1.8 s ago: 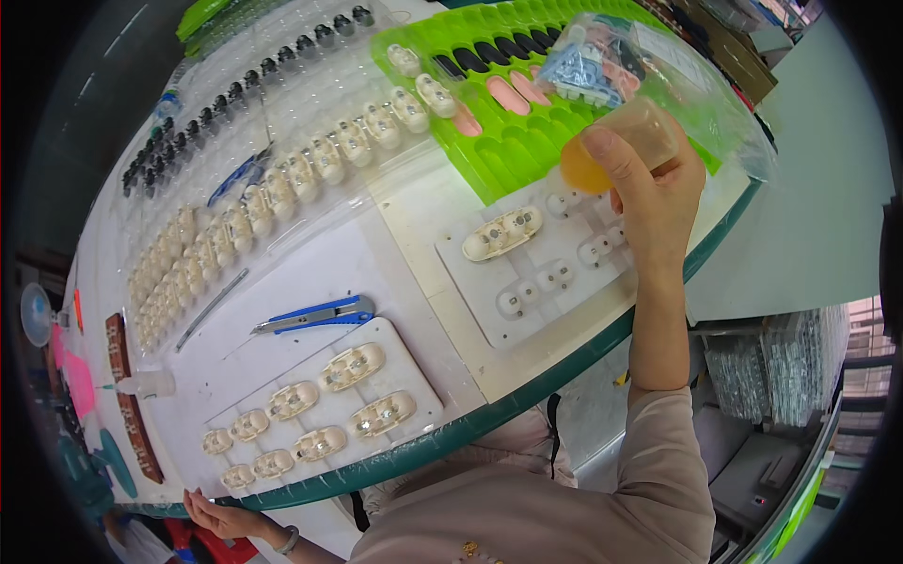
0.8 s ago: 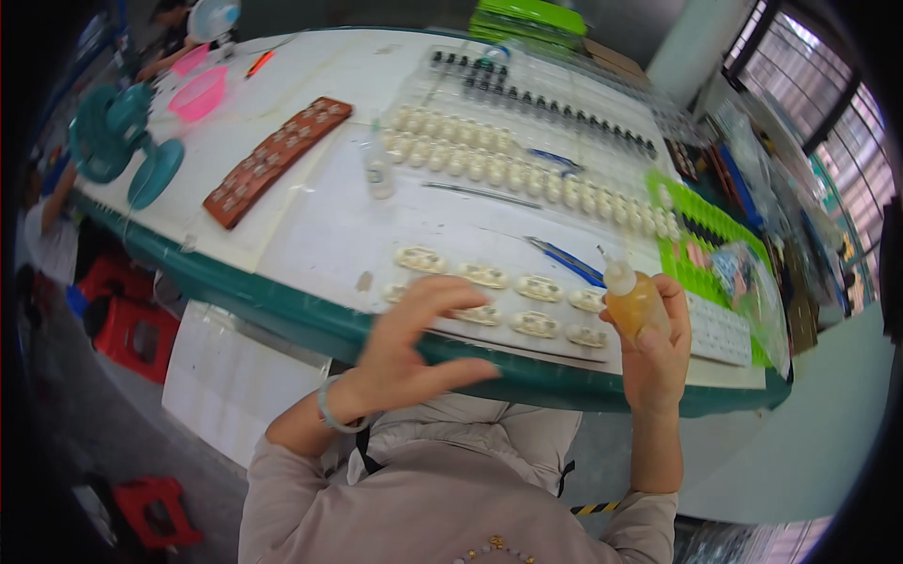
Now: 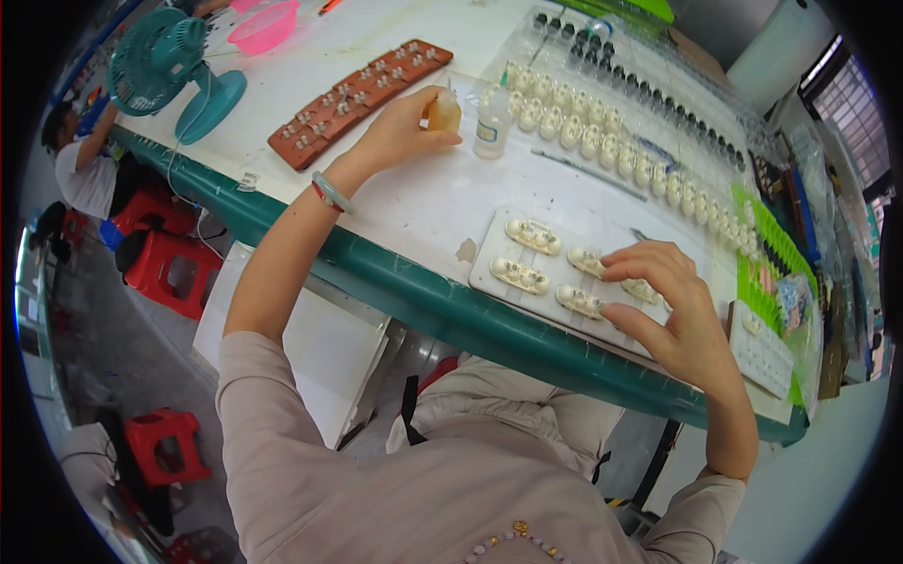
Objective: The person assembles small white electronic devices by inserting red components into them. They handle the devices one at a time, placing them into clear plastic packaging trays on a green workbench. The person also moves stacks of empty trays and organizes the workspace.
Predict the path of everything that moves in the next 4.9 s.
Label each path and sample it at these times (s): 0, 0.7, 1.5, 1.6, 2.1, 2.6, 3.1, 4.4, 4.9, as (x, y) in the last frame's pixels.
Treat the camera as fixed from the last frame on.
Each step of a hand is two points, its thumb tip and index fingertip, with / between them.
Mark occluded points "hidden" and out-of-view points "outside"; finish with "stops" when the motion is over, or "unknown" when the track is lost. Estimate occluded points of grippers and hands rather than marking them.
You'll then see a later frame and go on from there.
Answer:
white oval plastic part: (532, 235) (532, 235) (534, 242) (535, 241) (628, 121) hidden hidden hidden hidden
white oval plastic part: (587, 261) (587, 261) (593, 259) (619, 231) (692, 152) (643, 140) stops
white oval plastic part: (642, 289) (642, 289) (642, 289) (642, 289) (642, 289) (642, 289) (642, 289) (661, 148) (660, 148)
left hand: (456, 138)/(448, 106) (470, 234)/(489, 192) (522, 250)/(529, 226) (523, 247)/(522, 225) (620, 134)/(594, 127) (635, 129)/(615, 115) (640, 123)/(627, 107) (674, 143)/(656, 136) (694, 169)/(685, 135)
right hand: (618, 314)/(620, 278) (677, 295)/(685, 255) (595, 276)/(604, 255) (624, 248)/(633, 228) (686, 162)/(700, 169) (642, 133)/(661, 143) (695, 310)/(699, 278) (706, 172)/(725, 177) (694, 326)/(697, 298)

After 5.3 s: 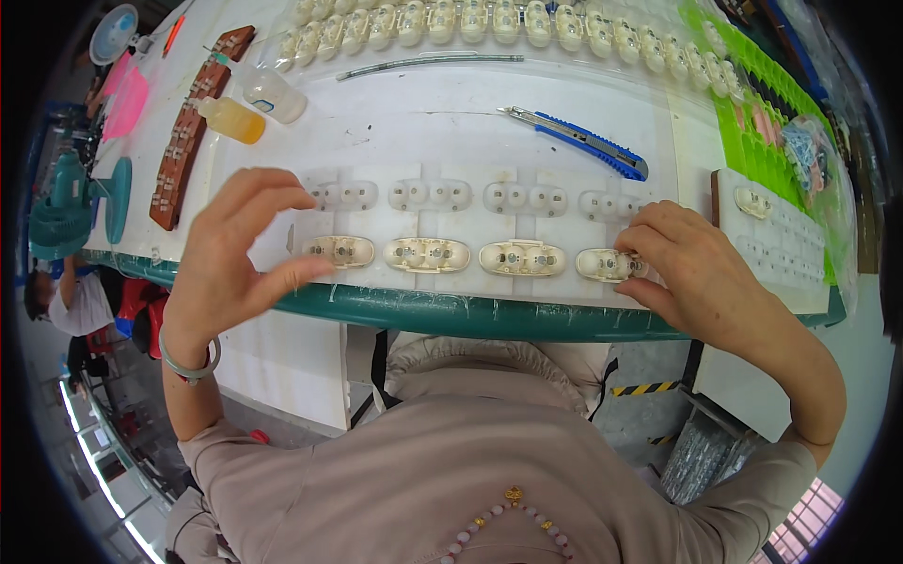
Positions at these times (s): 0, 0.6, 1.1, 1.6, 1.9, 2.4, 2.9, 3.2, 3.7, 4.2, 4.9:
white oval plastic part: (339, 251) (346, 255) (277, 233) outside outside stops
white oval plastic part: (521, 258) (521, 258) (521, 258) (521, 258) (521, 258) (521, 258) (533, 265) (539, 260) (633, 43) hidden hidden
white oval plastic part: (610, 264) (668, 8) outside outside (614, 2) stops
white oval plastic part: (752, 202) (752, 202) (752, 202) (752, 202) (752, 202) (749, 196) (751, 61) (654, 0) (638, 13) stops
left hand: (319, 264)/(299, 209) (332, 273)/(333, 236) (282, 260)/(269, 212) outside outside outside (493, 298)/(525, 252) (514, 283)/(510, 255) (627, 48)/(580, 30) (668, 11)/(656, 10) (365, 201)/(307, 163)
right hand: (637, 286)/(640, 254) (680, 28)/(695, 37) outside/(639, 1) outside/(641, 7) (715, 44)/(738, 46) (764, 224)/(765, 181) (764, 85)/(769, 86) (649, 12)/(672, 22) outside/(750, 16) (778, 119)/(790, 137) (489, 276)/(478, 219)

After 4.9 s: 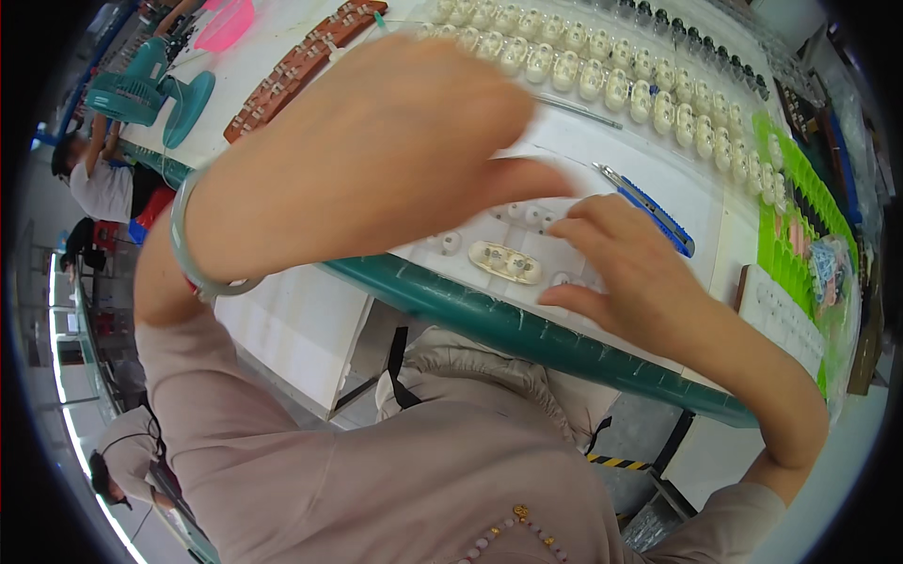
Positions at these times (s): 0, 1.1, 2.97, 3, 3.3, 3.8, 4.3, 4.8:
clear plastic tray of white and black parts: (635, 45) (635, 45) (620, 62) (624, 63) (640, 74) (651, 81) (817, 154) (845, 296)
white oval plastic part: (505, 261) (746, 133) (705, 133) (706, 137) (708, 157) (734, 155) hidden hidden
left hand: (514, 187)/(480, 138) (364, 215)/(359, 194) outside outside outside outside outside (620, 57)/(559, 97)
right hand: (561, 290)/(569, 241) (738, 127)/(761, 135) (761, 121)/(760, 134) (761, 123)/(758, 135) (775, 138)/(771, 143) (787, 148)/(783, 149) unknown

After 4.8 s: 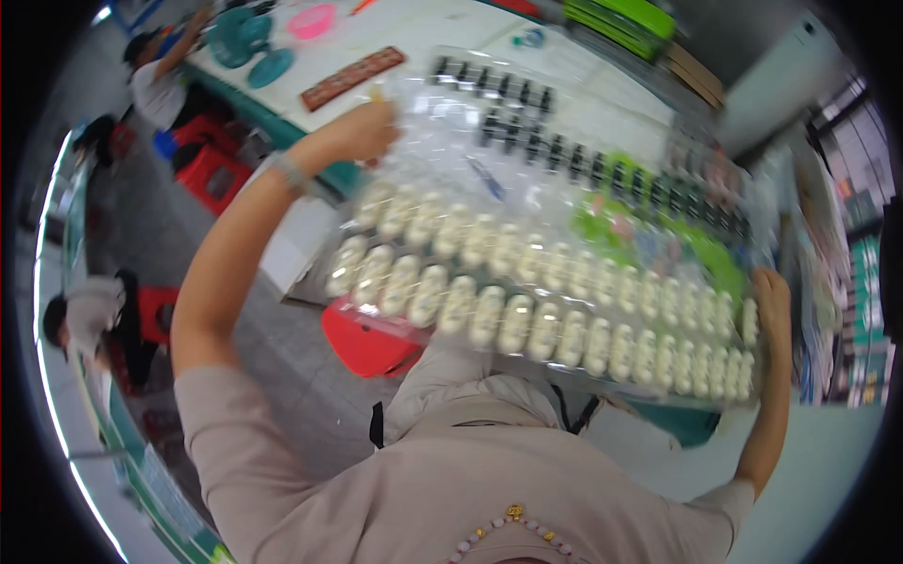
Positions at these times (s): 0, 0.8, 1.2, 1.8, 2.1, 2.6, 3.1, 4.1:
clear plastic tray of white and black parts: (557, 233) (316, 348) (291, 371) (256, 436) (238, 461) (203, 458) (195, 498) (178, 469)
left hand: (395, 133)/(384, 141) (171, 397)/(158, 376) (199, 465)/(201, 467) (243, 512)/(244, 514) (247, 530)/(251, 533) (233, 530)/(238, 533) (227, 562)/outside (196, 526)/(204, 530)
right hand: (759, 271)/(756, 274) (441, 288)/(442, 287) (367, 265)/(373, 260) (255, 295)/(257, 287) (217, 342)/(219, 335) (160, 368)/(162, 364) (144, 426)/(146, 420) (133, 414)/(134, 410)

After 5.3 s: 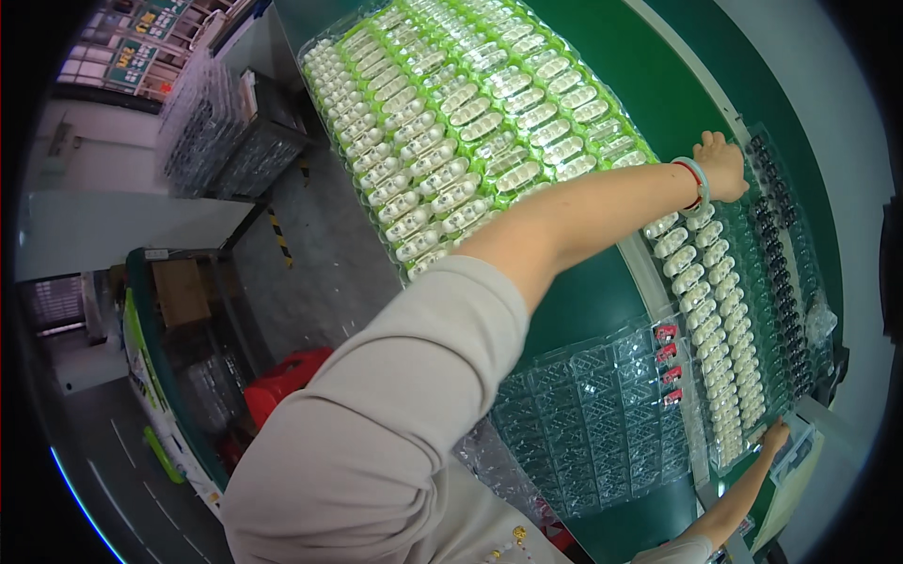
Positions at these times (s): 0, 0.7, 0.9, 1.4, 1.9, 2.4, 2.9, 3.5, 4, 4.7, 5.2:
green tray stack with white parts: (466, 127) (466, 127) (466, 127) (466, 127) (466, 127) (466, 127) (466, 127) (466, 127) (466, 127) (446, 107) (457, 99)
red paper note: (545, 251) (545, 251) (545, 251) (542, 243) (542, 244) (543, 245) (541, 244) (541, 244) (541, 244) (561, 256) (571, 230)
left hand: (744, 189)/(727, 167) (335, 219)/(324, 212) (339, 235)/(338, 229) (350, 234)/(355, 235) (354, 244)/(359, 245) (358, 250)/(363, 251) (328, 288)/(331, 281) (265, 321)/(294, 285) (270, 333)/(298, 295) (344, 47)/(351, 54) (325, 35)/(333, 46)
right hand: (781, 411)/(775, 424) (572, 331)/(577, 321) (556, 275)/(556, 280) (554, 267)/(550, 274) (549, 270)/(544, 275) (554, 272)/(550, 279) (537, 318)/(562, 309) (542, 305)/(567, 302) (541, 307)/(566, 301) (536, 293)/(552, 280) (541, 266)/(554, 252)

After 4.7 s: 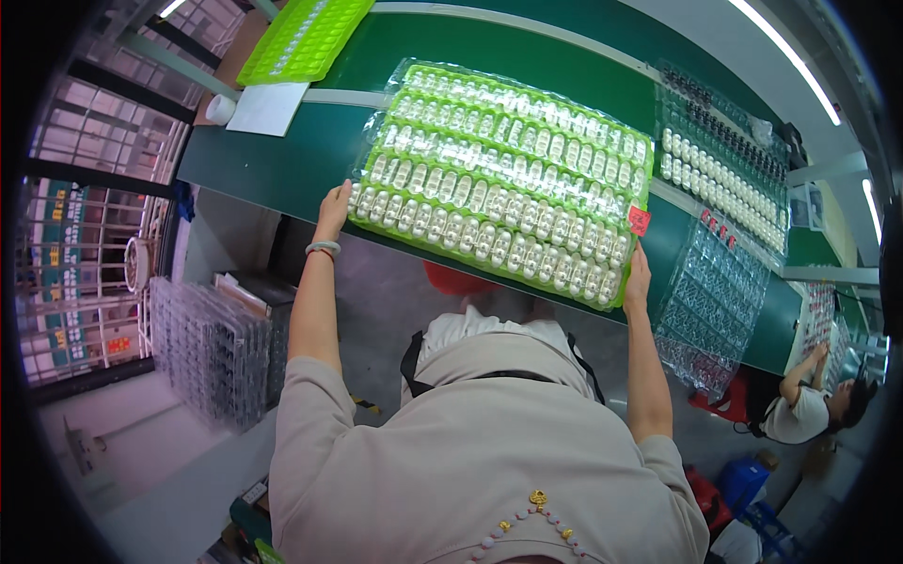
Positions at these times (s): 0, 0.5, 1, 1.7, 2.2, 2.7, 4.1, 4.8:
green tray stack with white parts: (501, 180) (506, 169) (506, 170) (592, 236) (592, 236) hidden hidden hidden
red paper note: (638, 220) (619, 204) (609, 199) (626, 211) (626, 211) hidden hidden hidden
left hand: (348, 182)/(347, 187) (325, 179)/(326, 188) (317, 184)/(327, 189) (626, 343)/(645, 334) (606, 418)/(616, 416) (595, 465)/(598, 458) (681, 516)/(678, 514) (698, 505)/(696, 499)
right hand: (636, 251)/(632, 239) (620, 237)/(614, 225) (612, 230)/(610, 219) (597, 352)/(595, 346) (566, 431)/(564, 428) (535, 461)/(532, 457) (621, 539)/(620, 536) (639, 495)/(635, 494)

